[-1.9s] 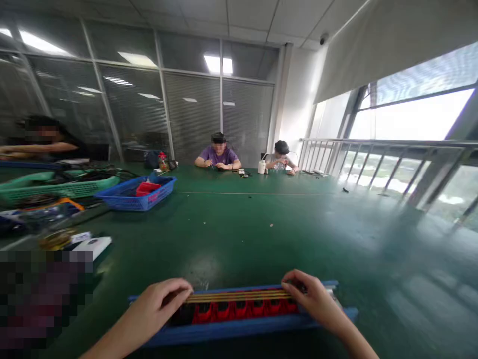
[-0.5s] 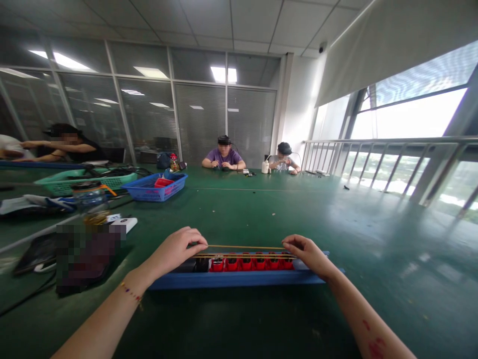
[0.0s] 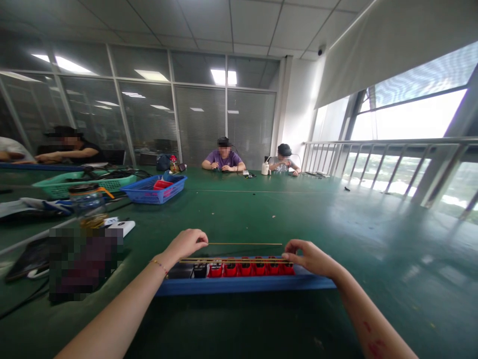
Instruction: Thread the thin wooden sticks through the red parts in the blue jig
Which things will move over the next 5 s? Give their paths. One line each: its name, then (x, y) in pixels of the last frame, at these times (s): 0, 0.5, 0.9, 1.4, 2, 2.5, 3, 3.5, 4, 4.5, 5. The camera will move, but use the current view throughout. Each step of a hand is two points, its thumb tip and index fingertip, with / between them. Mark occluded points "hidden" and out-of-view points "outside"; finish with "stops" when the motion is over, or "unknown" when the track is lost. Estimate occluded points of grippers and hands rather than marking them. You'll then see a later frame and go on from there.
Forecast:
thin wooden stick: (240, 259) (239, 260) (253, 237) (244, 248) (240, 249) (240, 249) (240, 249) (243, 250) (242, 250) (246, 236) (246, 254)
thin wooden stick: (240, 262) (240, 262) (240, 262) (240, 262) (240, 262) (248, 260) (247, 244) (243, 248) (242, 250) (246, 236) (247, 255)
left hand: (208, 243)/(207, 245) (205, 249)/(206, 250) (206, 248)/(206, 249) (207, 246)/(206, 249) (211, 242)/(210, 244) (215, 262)/(217, 260) (209, 243)/(208, 245) (216, 250)/(216, 249) (201, 252)/(208, 251) (206, 241)/(208, 240) (210, 248)/(208, 251)
right hand: (286, 255)/(286, 255) (290, 256)/(293, 263) (304, 234)/(304, 247) (280, 250)/(284, 251) (274, 250)/(274, 247) (275, 250)/(274, 248) (282, 239)/(280, 241) (277, 253)/(275, 246) (282, 252)/(276, 249) (287, 238)/(282, 237) (288, 250)/(288, 253)

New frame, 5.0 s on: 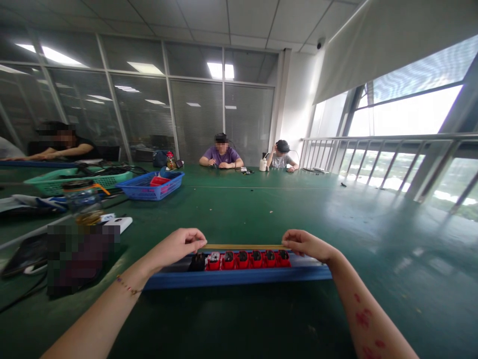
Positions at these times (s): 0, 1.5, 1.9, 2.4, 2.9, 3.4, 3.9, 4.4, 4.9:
left hand: (207, 242)/(206, 246) (204, 251)/(203, 253) (205, 251)/(203, 254) (204, 251)/(204, 250) (205, 251)/(200, 254) (204, 248)/(203, 255) (203, 236)/(204, 240) (204, 245)/(202, 247) (207, 236)/(204, 239)
right hand: (285, 244)/(284, 246) (281, 241)/(277, 239) (280, 240)/(281, 244) (284, 235)/(283, 242) (280, 236)/(281, 240) (275, 247)/(275, 246) (277, 245)/(273, 244) (281, 244)/(271, 240) (278, 245)/(272, 245)

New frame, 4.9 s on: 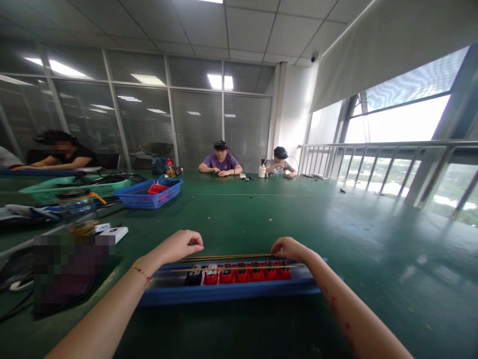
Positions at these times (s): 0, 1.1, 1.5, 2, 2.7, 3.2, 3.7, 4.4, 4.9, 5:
thin wooden stick: (236, 256) (236, 256) (237, 257) (236, 256) (240, 238) (241, 256) (239, 267) (239, 266) (240, 263) (241, 261)
thin wooden stick: (236, 255) (236, 255) (238, 256) (236, 256) (240, 238) (242, 257) (240, 269) stops
thin wooden stick: (236, 268) (238, 245) (237, 255) (236, 256) (239, 238) (239, 260) (238, 272) stops
left hand: (205, 248)/(202, 251) (196, 247)/(193, 252) (202, 259)/(201, 261) (196, 256)/(204, 256) (200, 241)/(202, 241) (201, 256)/(200, 260) (198, 266)/(195, 266) stops
right hand: (278, 256)/(272, 255) (277, 255)/(275, 254) (273, 254)/(274, 254) (279, 254)/(272, 255) (282, 240)/(278, 239) (291, 250)/(284, 251) (289, 265)/(284, 262) (289, 264)/(283, 262) (287, 260)/(284, 259) (288, 253)/(285, 254)

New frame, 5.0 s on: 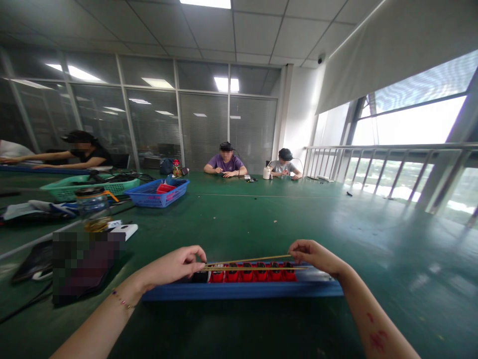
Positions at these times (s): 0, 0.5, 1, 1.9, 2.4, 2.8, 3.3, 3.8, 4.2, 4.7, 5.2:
thin wooden stick: (249, 259) (256, 246) (239, 251) (243, 254) stops
thin wooden stick: (248, 266) (248, 266) (250, 267) (243, 247) (243, 253) (243, 253) (244, 253) (244, 253) (244, 253) (247, 253) (243, 254)
thin wooden stick: (248, 268) (248, 268) (248, 268) (248, 268) (248, 268) (248, 268) (249, 267) (255, 263) (247, 256) (247, 253) (243, 254)
left hand: (206, 263)/(206, 264) (204, 263)/(202, 262) (203, 266)/(198, 272) (203, 245)/(202, 246) (206, 256)/(207, 256) (204, 254)/(206, 253) (207, 269)/(211, 264) (210, 258)/(207, 265) (204, 251)/(204, 254) (216, 254)/(218, 252) (203, 256)/(209, 256)
right hand: (294, 254)/(290, 255) (301, 238)/(294, 236) (283, 255)/(277, 255) (283, 255)/(278, 252) (283, 257)/(277, 254) (282, 254)/(279, 254) (283, 252)/(278, 254) (282, 253)/(279, 254) (282, 239)/(278, 237) (283, 252)/(277, 253) (284, 256)/(278, 253)

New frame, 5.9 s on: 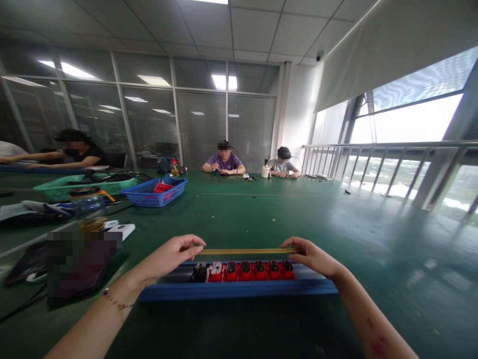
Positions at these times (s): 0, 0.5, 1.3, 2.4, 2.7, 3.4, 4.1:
thin wooden stick: (245, 250) (244, 263) (241, 261) (251, 231) (244, 242) (241, 249) (241, 249)
thin wooden stick: (245, 252) (244, 265) (241, 264) (237, 264) (237, 264) (262, 246) (247, 246)
thin wooden stick: (245, 253) (244, 266) (241, 267) stops
left hand: (202, 248)/(205, 246) (204, 261)/(203, 262) (197, 260)/(194, 267) (198, 221)/(198, 219) (202, 241)/(202, 242) (203, 249)/(206, 251) (210, 250)/(206, 252)
right hand: (290, 258)/(284, 249) (289, 259)/(285, 259) (288, 261)/(283, 262) (296, 261)/(294, 254) (296, 264)/(297, 265) (313, 225)/(311, 233) (287, 241)/(290, 246)

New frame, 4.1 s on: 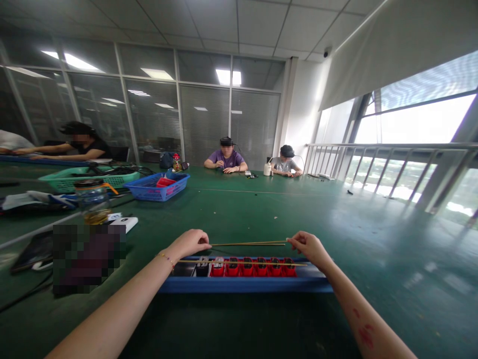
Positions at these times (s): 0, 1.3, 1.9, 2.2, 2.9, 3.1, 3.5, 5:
thin wooden stick: (247, 245) (247, 245) (247, 245) (244, 249) (246, 248) (248, 239) (248, 248) (247, 255)
thin wooden stick: (249, 242) (241, 245) (241, 245) (242, 247) (244, 248) (246, 239) (246, 251) (246, 258)
thin wooden stick: (242, 263) (245, 263) (240, 244) (241, 246) (243, 248) (245, 240) (245, 254) (246, 260)
left hand: (212, 246)/(208, 247) (201, 261)/(200, 264) (196, 240)/(197, 242) (207, 246)/(208, 248) (202, 248)/(208, 249) (206, 242)/(208, 244) (204, 245)/(206, 244) (204, 255)/(205, 259)
right hand: (289, 240)/(292, 244) (279, 248)/(277, 248) (280, 232)/(277, 237) (276, 253)/(274, 247) (282, 251)/(277, 249) (284, 243)/(279, 241) (291, 254)/(287, 248) (288, 257)/(287, 257)

